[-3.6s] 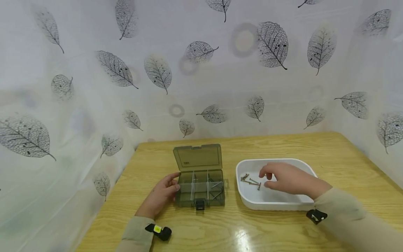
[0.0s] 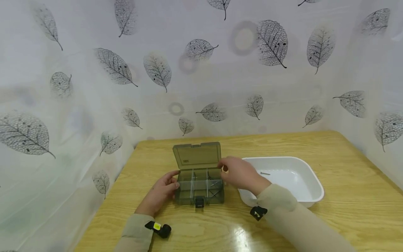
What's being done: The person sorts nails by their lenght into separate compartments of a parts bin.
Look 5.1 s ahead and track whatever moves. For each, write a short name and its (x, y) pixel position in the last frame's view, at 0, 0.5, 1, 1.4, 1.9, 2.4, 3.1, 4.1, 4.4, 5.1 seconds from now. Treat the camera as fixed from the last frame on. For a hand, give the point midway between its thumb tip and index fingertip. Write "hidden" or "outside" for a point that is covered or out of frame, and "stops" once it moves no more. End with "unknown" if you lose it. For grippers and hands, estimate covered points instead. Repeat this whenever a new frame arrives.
metal nail: (265, 174) (265, 174) (265, 174) (265, 174) (268, 175) (267, 176) (264, 178) (223, 176) (207, 180) (200, 184)
right hand: (219, 172) (229, 172) (251, 175) (262, 178) (265, 180) (268, 184) (265, 178) (222, 178) (208, 182) (198, 187)

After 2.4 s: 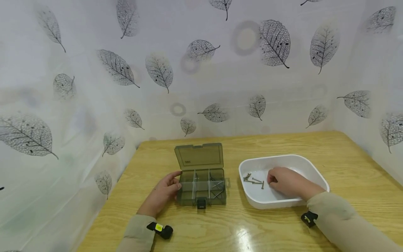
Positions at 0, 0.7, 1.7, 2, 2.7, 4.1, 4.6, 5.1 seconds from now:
metal nail: (269, 178) (267, 179) (225, 177) (208, 181) (201, 186) hidden hidden hidden
right hand: (270, 185) (267, 180) (224, 179) (209, 183) (200, 188) (250, 179) (263, 185) (266, 189)

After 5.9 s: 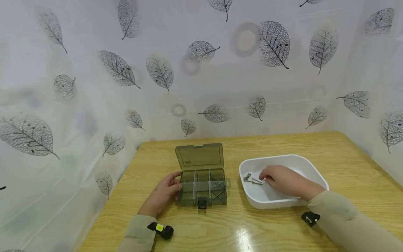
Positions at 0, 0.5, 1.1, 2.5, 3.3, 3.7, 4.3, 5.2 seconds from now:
metal nail: (263, 180) (246, 176) (219, 177) hidden hidden hidden hidden hidden
right hand: (262, 180) (245, 177) (217, 177) (219, 174) (252, 179) (256, 184) (261, 187) (253, 175)

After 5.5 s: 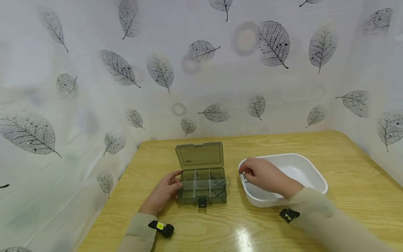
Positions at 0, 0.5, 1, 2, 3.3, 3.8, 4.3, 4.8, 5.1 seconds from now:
metal nail: (243, 173) (223, 177) (200, 182) (195, 180) hidden hidden hidden hidden hidden
right hand: (242, 174) (220, 178) (198, 183) (193, 183) (246, 175) (258, 182) (260, 187) (259, 182) (256, 179)

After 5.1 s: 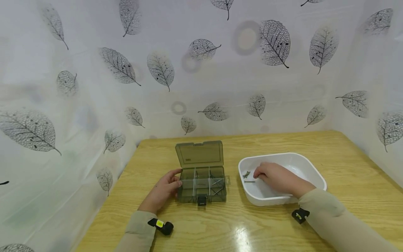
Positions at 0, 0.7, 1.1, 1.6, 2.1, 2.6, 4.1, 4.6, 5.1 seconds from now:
metal nail: (258, 177) (228, 175) (209, 174) (201, 173) hidden hidden hidden hidden hidden
metal nail: (250, 182) hidden hidden hidden hidden hidden (251, 188) (252, 179) (250, 173)
right hand: (256, 178) (226, 176) (208, 175) (200, 173) (206, 173) (223, 171) (251, 189) (251, 180) (248, 173)

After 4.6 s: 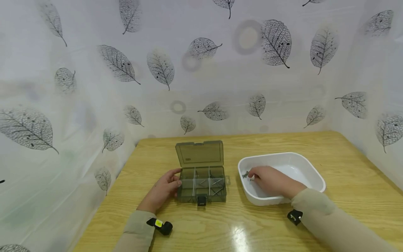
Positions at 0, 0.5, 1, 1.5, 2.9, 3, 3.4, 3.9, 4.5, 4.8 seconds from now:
metal nail: (252, 179) (250, 173) (232, 174) (209, 178) hidden hidden hidden hidden hidden hidden
short metal nail: (246, 174) (246, 174) (246, 174) (246, 174) (246, 174) (246, 174) (246, 174) (246, 174) (247, 177) (255, 183)
right hand: (251, 180) (249, 173) (232, 176) (208, 179) (208, 180) (212, 178) (229, 172) (247, 174) (249, 180) (256, 185)

